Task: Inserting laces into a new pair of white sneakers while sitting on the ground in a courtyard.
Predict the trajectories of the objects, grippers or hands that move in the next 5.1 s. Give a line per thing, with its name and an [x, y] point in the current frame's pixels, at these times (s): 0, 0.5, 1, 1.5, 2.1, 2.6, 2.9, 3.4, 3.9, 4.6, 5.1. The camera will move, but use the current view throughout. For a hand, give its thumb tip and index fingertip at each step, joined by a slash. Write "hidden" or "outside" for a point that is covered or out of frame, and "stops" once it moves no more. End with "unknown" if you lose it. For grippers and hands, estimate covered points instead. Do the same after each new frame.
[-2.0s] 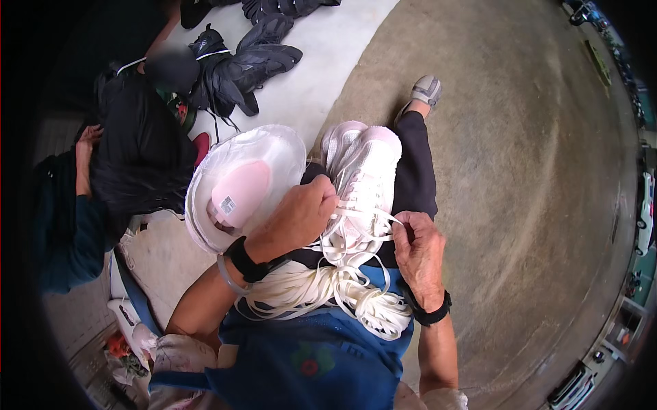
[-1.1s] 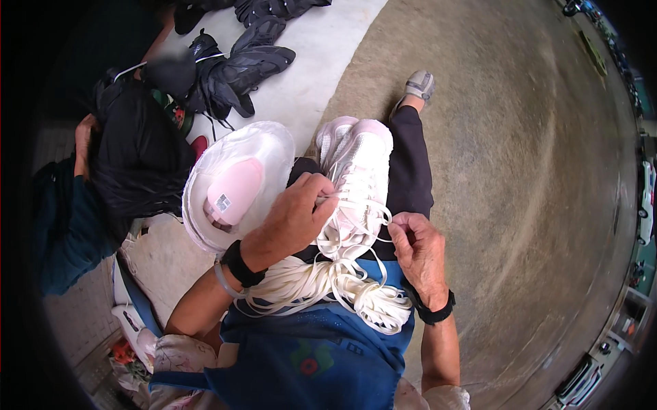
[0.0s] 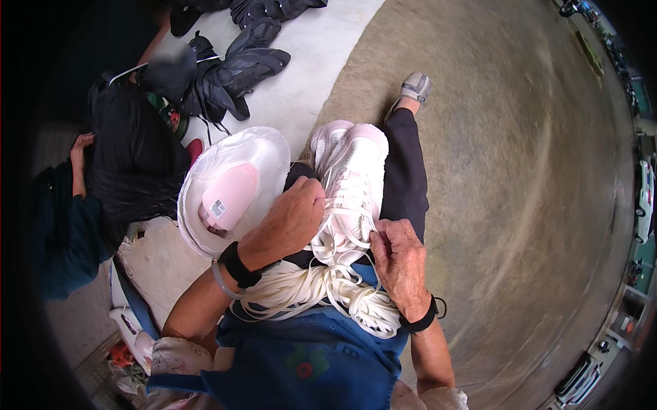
white flat shoelace: [351, 212] [354, 213] [348, 213] [356, 223] [353, 217] [353, 216] [353, 214] [351, 210] [355, 215] [339, 203] [339, 206]
left hand: [320, 199]/[318, 197] [319, 202]/[319, 202] [321, 219]/[319, 209] [327, 266]/[331, 228] [326, 213]/[326, 192] [326, 207]/[323, 202] [326, 202]/[321, 206] [319, 194]/[321, 203] [333, 190]/[330, 193] [320, 191]/[308, 195] [325, 169]/[329, 177]
right hand: [376, 236]/[378, 226] [390, 234]/[392, 229] [363, 243]/[365, 233] [370, 236]/[370, 217] [350, 261]/[352, 252] [353, 274]/[353, 266] [381, 256]/[380, 254] [381, 228]/[384, 225] [401, 228]/[407, 228] [363, 222]/[358, 204] [353, 233]/[347, 223]

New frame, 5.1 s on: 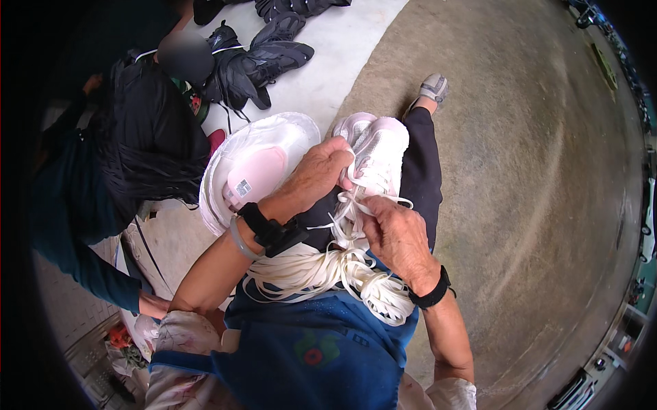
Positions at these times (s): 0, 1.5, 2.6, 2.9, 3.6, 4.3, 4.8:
white flat shoelace: [360, 192] [342, 174] [365, 187] [366, 193] [358, 188] [354, 187] [401, 193]
left hand: [349, 157]/[353, 164] [298, 97]/[289, 141] [350, 177]/[347, 159] [348, 196]/[339, 200] [340, 188]/[334, 184] [339, 192]/[332, 181] [344, 191]/[335, 178]
right hand: [372, 218]/[367, 209] [388, 268]/[376, 265] [309, 339]/[312, 334] [405, 209]/[407, 199] [382, 198]/[382, 190] [370, 204]/[375, 199] [460, 205]/[457, 220]

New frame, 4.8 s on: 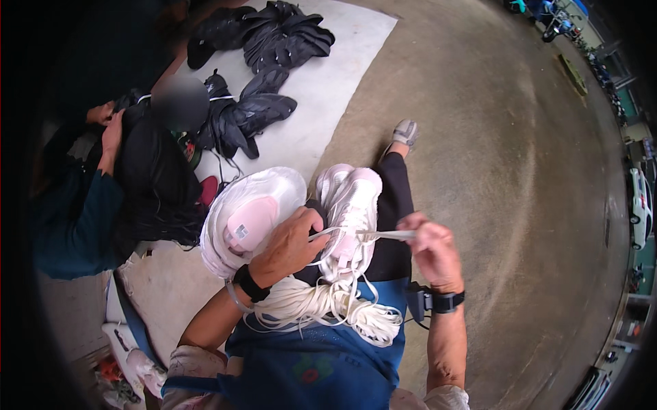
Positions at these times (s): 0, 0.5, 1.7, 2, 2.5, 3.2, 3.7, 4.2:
white and pink sneaker upper: [352, 220] [347, 223] [350, 227] [350, 224] [352, 221] [350, 239] [347, 236] [346, 223]
white flat shoelace: [372, 235] [386, 231] [373, 239] [372, 238] [378, 233] [383, 221] [372, 221] [366, 239]
left hand: [325, 237]/[316, 226] [330, 246]/[327, 238] [329, 237]/[331, 234] [329, 236]/[331, 232] [343, 238]/[352, 224] [364, 223]/[364, 221] [353, 220]/[357, 214] [335, 276]/[331, 274]
right hand: [420, 239]/[420, 251] [503, 218]/[494, 224] [453, 206]/[432, 214] [397, 206]/[391, 212] [512, 178]/[479, 181] [498, 177]/[472, 178] [384, 219]/[387, 210] [368, 243]/[367, 233]

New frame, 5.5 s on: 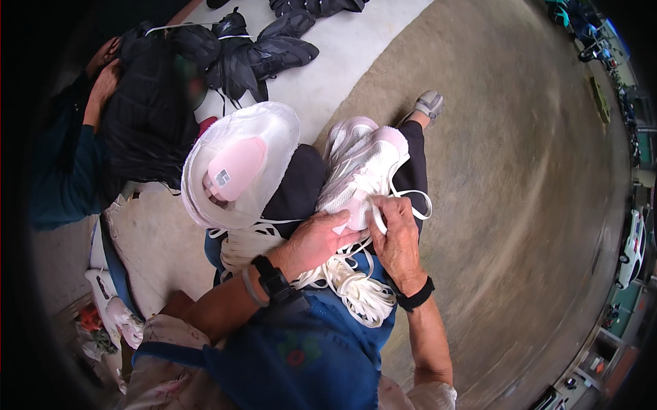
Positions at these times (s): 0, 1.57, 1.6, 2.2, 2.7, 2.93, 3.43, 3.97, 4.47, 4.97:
white flat shoelace: [388, 198] [388, 208] [389, 208] [391, 215] [390, 216] [398, 214] [391, 199] [398, 190] [392, 192] [378, 201]
left hand: [347, 212]/[363, 206] [344, 228]/[357, 218] [344, 229]/[358, 219] [343, 225]/[348, 224] [346, 225]/[351, 224] [346, 226]/[352, 224] [345, 226]/[352, 220] [346, 232]/[350, 225] [346, 231]/[354, 224] [339, 249]/[349, 242]
right hand: [374, 221]/[375, 199] [383, 236]/[378, 228] [379, 235]/[373, 227] [473, 219]/[429, 217] [451, 214]/[409, 225] [497, 222]/[491, 221] [386, 236]/[386, 224] [351, 210]/[357, 200] [348, 221]/[355, 204] [319, 266]/[320, 265]

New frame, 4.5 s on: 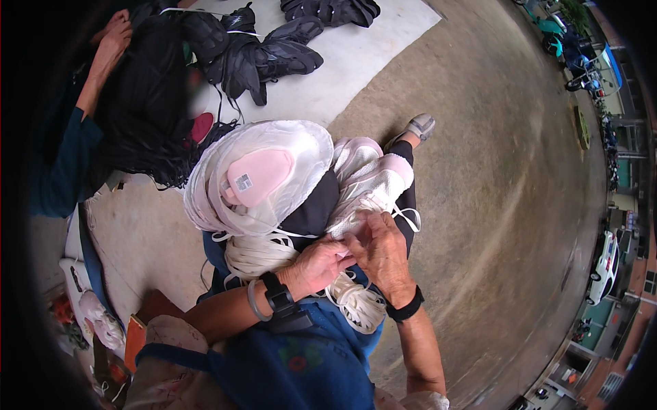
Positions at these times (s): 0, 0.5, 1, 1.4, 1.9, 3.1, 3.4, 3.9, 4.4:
white and pink sneaker upper: [372, 197] [368, 203] [373, 206] [371, 207] [366, 202] [361, 204] [358, 202] [375, 204] [373, 208]
white flat shoelace: [394, 211] [386, 220] [350, 233] [347, 213] [341, 220] [410, 235] [421, 244] [389, 231] [372, 232]
left hand: [347, 243]/[354, 237] [340, 259]/[348, 254] [332, 227]/[347, 246] [234, 197]/[255, 209] [197, 213]/[215, 211] [334, 234]/[329, 241] [329, 227]/[326, 233] [350, 229]/[349, 235] [347, 237]/[349, 245]
right hand: [353, 235]/[359, 220] [330, 276]/[330, 275] [265, 367]/[250, 348] [379, 255]/[373, 257] [381, 215]/[380, 224] [533, 254]/[528, 246] [546, 276]/[544, 266] [442, 257]/[435, 250] [378, 252]/[379, 241]

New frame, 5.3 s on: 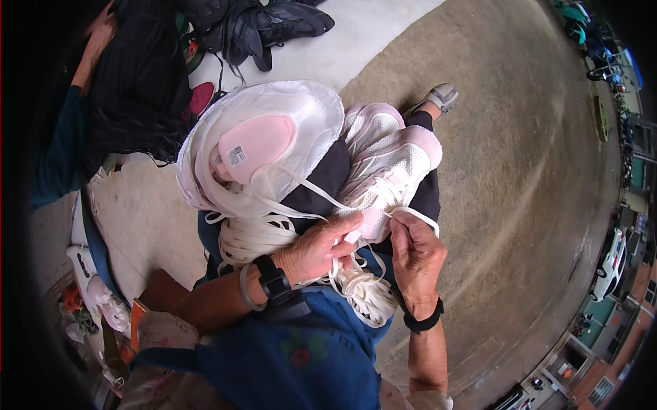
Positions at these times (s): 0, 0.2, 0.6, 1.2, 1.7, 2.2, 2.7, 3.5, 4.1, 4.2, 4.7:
white and pink sneaker upper: [388, 184] [388, 185] [388, 186] [388, 183] [394, 177] [386, 172] [388, 162] [394, 183] [388, 188] [388, 188] [386, 181]
white flat shoelace: [385, 208] [384, 209] [381, 203] [382, 201] [377, 196] [378, 187] [344, 194] [359, 237] [331, 219] [333, 218] [333, 206]
left hand: [356, 216]/[366, 226] [356, 216]/[364, 224] [356, 215]/[362, 224] [353, 217]/[362, 224] [355, 214]/[363, 224] [338, 209]/[342, 219] [348, 226]/[354, 225] [334, 227]/[346, 231] [295, 248]/[297, 256] [304, 247]/[303, 256] [315, 234]/[312, 237]
right hand: [394, 224]/[397, 216] [399, 225]/[399, 221] [395, 222]/[396, 216] [395, 220]/[395, 218] [390, 214]/[387, 214] [366, 211]/[370, 195] [362, 193]/[362, 187] [263, 339]/[264, 328] [362, 276]/[362, 269] [392, 240]/[394, 234] [389, 218]/[394, 204]

